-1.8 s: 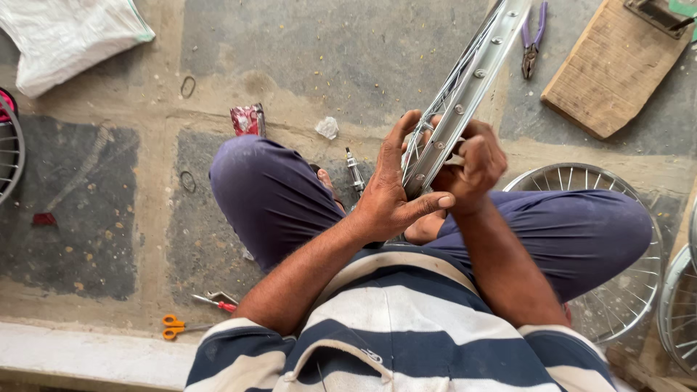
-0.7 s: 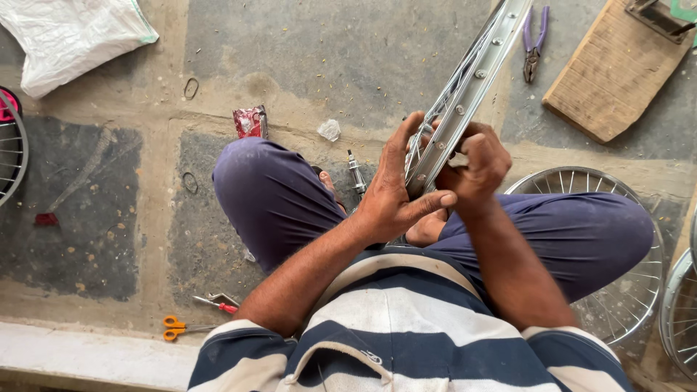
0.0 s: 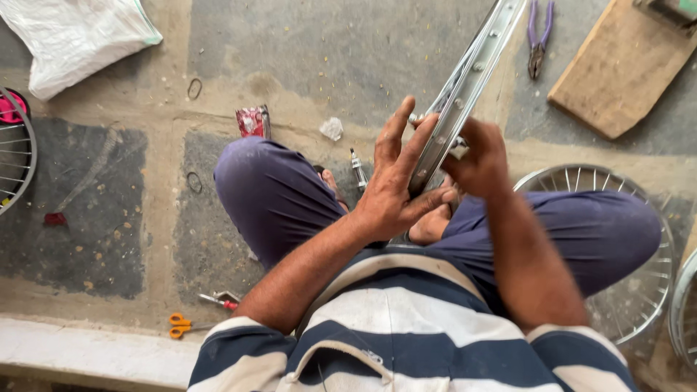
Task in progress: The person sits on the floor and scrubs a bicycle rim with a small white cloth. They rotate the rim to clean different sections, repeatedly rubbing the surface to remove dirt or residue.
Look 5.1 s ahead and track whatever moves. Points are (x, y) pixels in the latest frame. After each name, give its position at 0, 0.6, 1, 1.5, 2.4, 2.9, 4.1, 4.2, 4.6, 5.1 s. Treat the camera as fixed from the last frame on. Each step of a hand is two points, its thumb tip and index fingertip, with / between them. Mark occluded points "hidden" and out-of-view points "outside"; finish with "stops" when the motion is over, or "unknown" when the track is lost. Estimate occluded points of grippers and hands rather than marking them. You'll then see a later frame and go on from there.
silver spoked bicycle wheel: (455, 103) (453, 100) (455, 101) (457, 102) (456, 101) (452, 106) (468, 117) (470, 118) (466, 118) (471, 119)
left hand: (452, 194)/(429, 117) (448, 193)/(408, 113) (445, 198)/(406, 115) (449, 199)/(410, 113) (448, 194)/(430, 120) (455, 180)/(421, 95) (418, 128)/(453, 129) (435, 131)/(462, 123) (444, 124)/(469, 125) (450, 121)/(477, 117)
right hand: (423, 153)/(425, 120) (435, 152)/(430, 119) (440, 166)/(443, 130) (433, 142)/(453, 124) (428, 150)/(436, 115) (429, 148)/(441, 127) (445, 123)/(479, 132) (445, 132)/(474, 131) (450, 150)/(461, 116) (453, 144)/(461, 113)

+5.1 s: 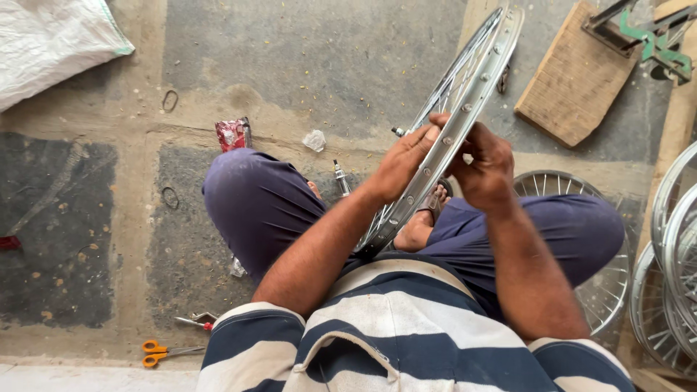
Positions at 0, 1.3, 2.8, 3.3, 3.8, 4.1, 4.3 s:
silver spoked bicycle wheel: (451, 128) (458, 134) (456, 131) (457, 127) (455, 130) (446, 121) (434, 123)
left hand: (431, 131)/(454, 128) (437, 139)/(459, 138) (432, 138)/(453, 139) (428, 146)/(448, 135) (418, 131)/(449, 135) (387, 113)/(438, 127) (446, 102)/(443, 54)
right hand: (437, 151)/(443, 122) (437, 174)/(437, 132) (443, 172)/(441, 127) (432, 138)/(454, 129) (453, 162)/(439, 130) (435, 145)/(448, 124) (424, 140)/(446, 115)

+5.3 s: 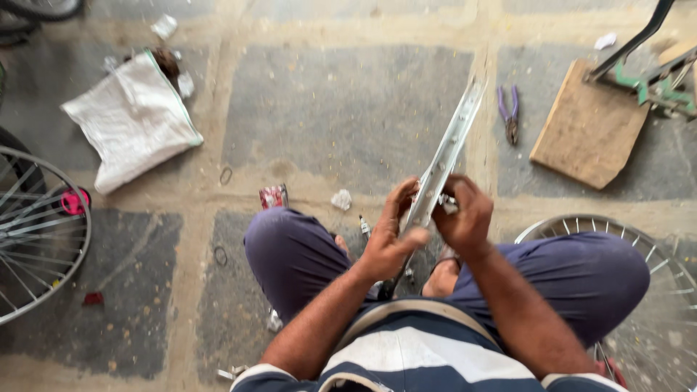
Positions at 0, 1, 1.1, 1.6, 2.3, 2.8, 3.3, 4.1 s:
silver spoked bicycle wheel: (432, 185) (430, 190) (432, 197) (435, 194) (448, 193) (449, 197) (454, 192) (432, 188)
left hand: (419, 231)/(410, 185) (418, 202)/(433, 194) (417, 197)/(432, 187) (424, 204)/(440, 205) (427, 211)/(443, 199) (434, 213)/(451, 219) (424, 211)/(443, 205) (415, 182)/(433, 184)
right hand: (432, 197)/(439, 182) (427, 227)/(419, 195) (422, 208)/(430, 183) (430, 228)/(422, 198) (431, 203)/(448, 198) (442, 238)/(434, 203) (420, 211)/(447, 213) (427, 189)/(447, 186)

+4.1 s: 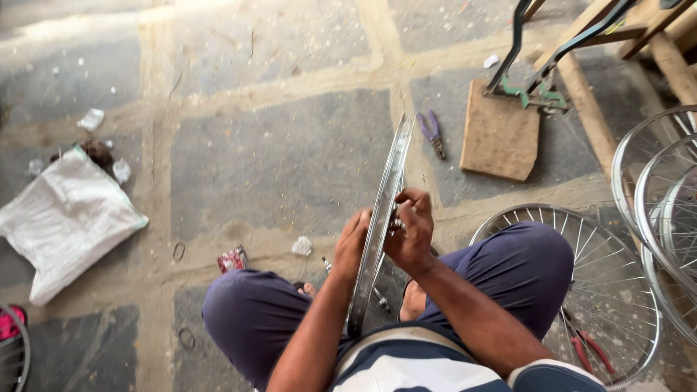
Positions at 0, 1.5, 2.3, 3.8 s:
left hand: (366, 216)/(383, 214) (367, 235)/(382, 222) (364, 208)/(368, 189) (393, 271)/(360, 220)
right hand: (376, 220)/(393, 213) (387, 247)/(368, 222) (389, 244)/(391, 233) (372, 237)/(379, 223)

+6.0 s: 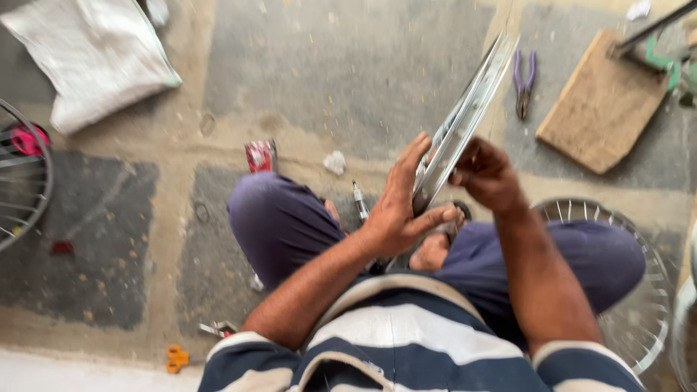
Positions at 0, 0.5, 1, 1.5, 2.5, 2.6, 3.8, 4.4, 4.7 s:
silver spoked bicycle wheel: (455, 133) (438, 143) (437, 139) (449, 148) (457, 138) (456, 137) (469, 142) (450, 150) (447, 162)
left hand: (452, 216)/(421, 141) (443, 208)/(406, 138) (445, 204)/(421, 138) (450, 212)/(430, 146) (451, 217)/(434, 150) (450, 214)/(433, 148) (440, 220)/(442, 152) (430, 156)/(451, 148) (441, 158)/(457, 161)
right hand: (456, 178)/(457, 153) (439, 171)/(425, 148) (449, 163)/(444, 143) (433, 172)/(434, 151) (438, 177)/(451, 163) (445, 186)/(453, 160) (470, 164)/(461, 141) (445, 167)/(459, 141) (448, 173)/(455, 142)

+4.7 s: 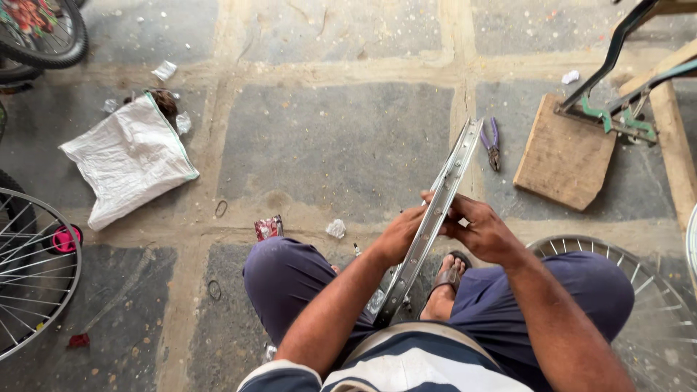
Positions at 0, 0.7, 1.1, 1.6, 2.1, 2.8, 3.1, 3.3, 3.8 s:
silver spoked bicycle wheel: (433, 216) (432, 215) (427, 222) (440, 215) (446, 214) (449, 213) (445, 214) (449, 214) (443, 214)
left hand: (429, 214)/(443, 215) (416, 207)/(430, 203) (435, 223)/(445, 217) (427, 229)/(445, 225) (422, 224)/(440, 218) (405, 205)/(445, 223) (423, 228)/(444, 225) (433, 216)/(452, 227) (417, 210)/(434, 212)
right hand: (435, 224)/(436, 198) (427, 201)/(448, 209) (439, 233)/(430, 199) (437, 236)/(435, 209) (426, 222)/(449, 227) (420, 223)/(446, 224) (430, 229)/(438, 212) (447, 238)/(436, 207) (419, 213)/(448, 227)

